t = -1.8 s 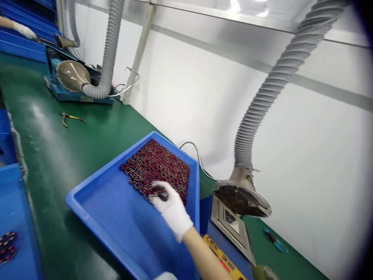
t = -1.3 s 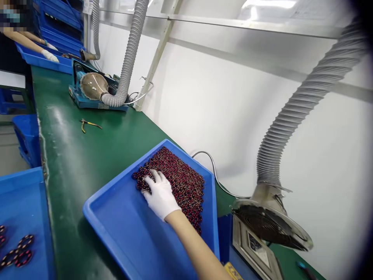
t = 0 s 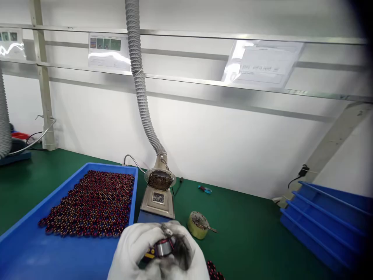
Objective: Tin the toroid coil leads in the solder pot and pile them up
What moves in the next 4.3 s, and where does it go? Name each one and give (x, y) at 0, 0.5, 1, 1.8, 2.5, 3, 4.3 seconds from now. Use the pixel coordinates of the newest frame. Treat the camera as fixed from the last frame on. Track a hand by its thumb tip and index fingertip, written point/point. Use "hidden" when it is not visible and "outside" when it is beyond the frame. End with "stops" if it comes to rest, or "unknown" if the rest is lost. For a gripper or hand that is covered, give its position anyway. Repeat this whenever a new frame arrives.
small steel cylindrical jig: (164, 248) (160, 249) hidden hidden (161, 238) (156, 255) hidden
red and black toroid coil: (164, 240) (161, 241) (158, 238) (159, 234) (160, 230) (157, 246) (160, 247)
left hand: (164, 257)/(167, 233) (159, 246)/(163, 232) (151, 237)/(154, 241) (148, 241)/(153, 242) (150, 255)/(157, 225) (149, 241)/(151, 247) (152, 237)/(153, 217)
right hand: (157, 253)/(165, 231) (181, 232)/(176, 225) (157, 243)/(156, 230) (157, 244)/(155, 231) (169, 235)/(160, 230) (164, 241)/(154, 237) (160, 251)/(167, 248)

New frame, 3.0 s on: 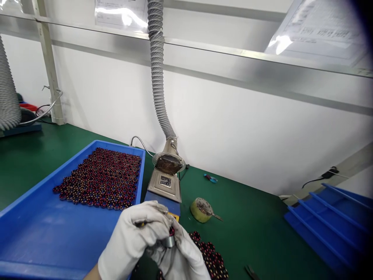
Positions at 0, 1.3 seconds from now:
left hand: (162, 226)/(165, 233) (165, 222)/(166, 202)
right hand: (178, 227)/(166, 221) (171, 234)/(182, 235)

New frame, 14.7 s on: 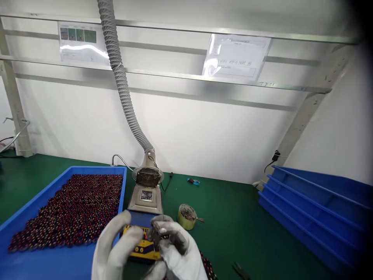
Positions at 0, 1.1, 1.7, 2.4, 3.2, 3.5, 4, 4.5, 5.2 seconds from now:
small steel cylindrical jig: hidden hidden hidden hidden (145, 241) (148, 247) (148, 249) (132, 246) (110, 243)
red and black toroid coil: (157, 235) (152, 237) (148, 238) (144, 234) (146, 238) (148, 240) (148, 242) stops
right hand: (158, 241)/(157, 232) (150, 239)/(151, 226) (148, 236)/(149, 228) (143, 239)/(148, 229) (146, 235)/(148, 232) (148, 228)/(150, 229) (148, 233)/(149, 230) (144, 252)/(155, 251) (147, 252)/(150, 256)

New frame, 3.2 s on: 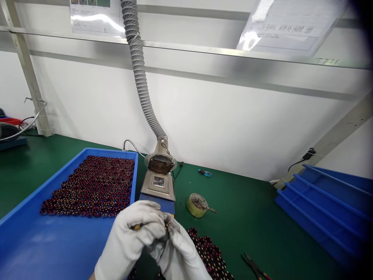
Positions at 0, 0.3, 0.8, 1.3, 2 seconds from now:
small steel cylindrical jig: (165, 226) (167, 232) (168, 234) (152, 229) (131, 224)
left hand: (162, 230)/(165, 228) (153, 227)/(157, 218) (151, 227)/(153, 217) (163, 224)/(166, 204) (155, 217)/(154, 210)
right hand: (164, 220)/(166, 217) (165, 213)/(166, 214) (165, 217)/(165, 215) (164, 236)/(178, 239) (166, 237)/(172, 242)

